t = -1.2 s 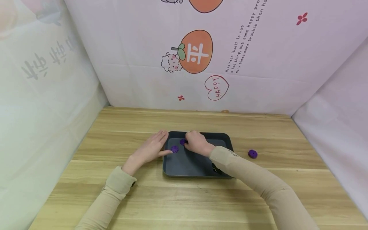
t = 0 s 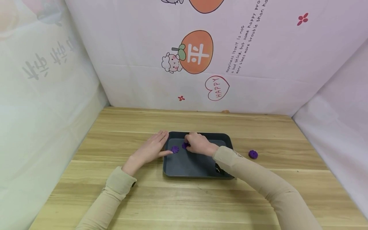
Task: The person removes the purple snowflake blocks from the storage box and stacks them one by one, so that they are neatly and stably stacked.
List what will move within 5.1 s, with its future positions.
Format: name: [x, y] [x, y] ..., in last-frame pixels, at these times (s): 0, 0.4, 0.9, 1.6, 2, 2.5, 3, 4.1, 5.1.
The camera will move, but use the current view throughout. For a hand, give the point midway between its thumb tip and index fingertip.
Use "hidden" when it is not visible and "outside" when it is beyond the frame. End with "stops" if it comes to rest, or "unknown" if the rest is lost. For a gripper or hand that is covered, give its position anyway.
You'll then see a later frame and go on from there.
purple snowflake block: [185, 146] [186, 146] [186, 147] [197, 146] [206, 143] [220, 139] [232, 141] [252, 150] [253, 152]
right hand: [190, 146] [190, 146] [190, 147] [201, 146] [211, 143] [225, 141] [237, 143] [257, 152] [259, 154]

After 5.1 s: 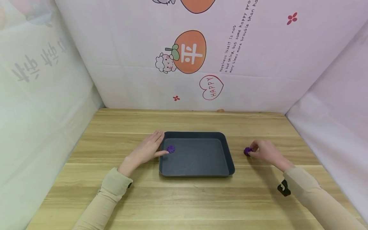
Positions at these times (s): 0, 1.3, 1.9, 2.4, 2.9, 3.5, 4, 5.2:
right hand: [253, 152] [250, 146] [232, 141] [214, 140] [197, 141] [184, 144] [176, 148] [174, 148]

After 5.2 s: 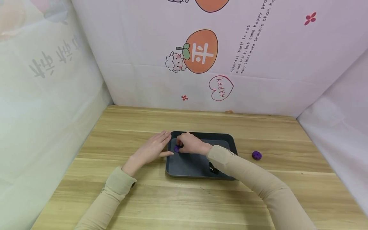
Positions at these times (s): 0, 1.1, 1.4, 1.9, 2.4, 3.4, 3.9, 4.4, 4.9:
purple snowflake block: [178, 149] [182, 147] [189, 147] [201, 146] [216, 144] [243, 145] [253, 150] [257, 153] [257, 153]
right hand: [181, 148] [187, 148] [193, 148] [205, 147] [221, 145] [248, 147] [258, 153] [262, 154] [263, 155]

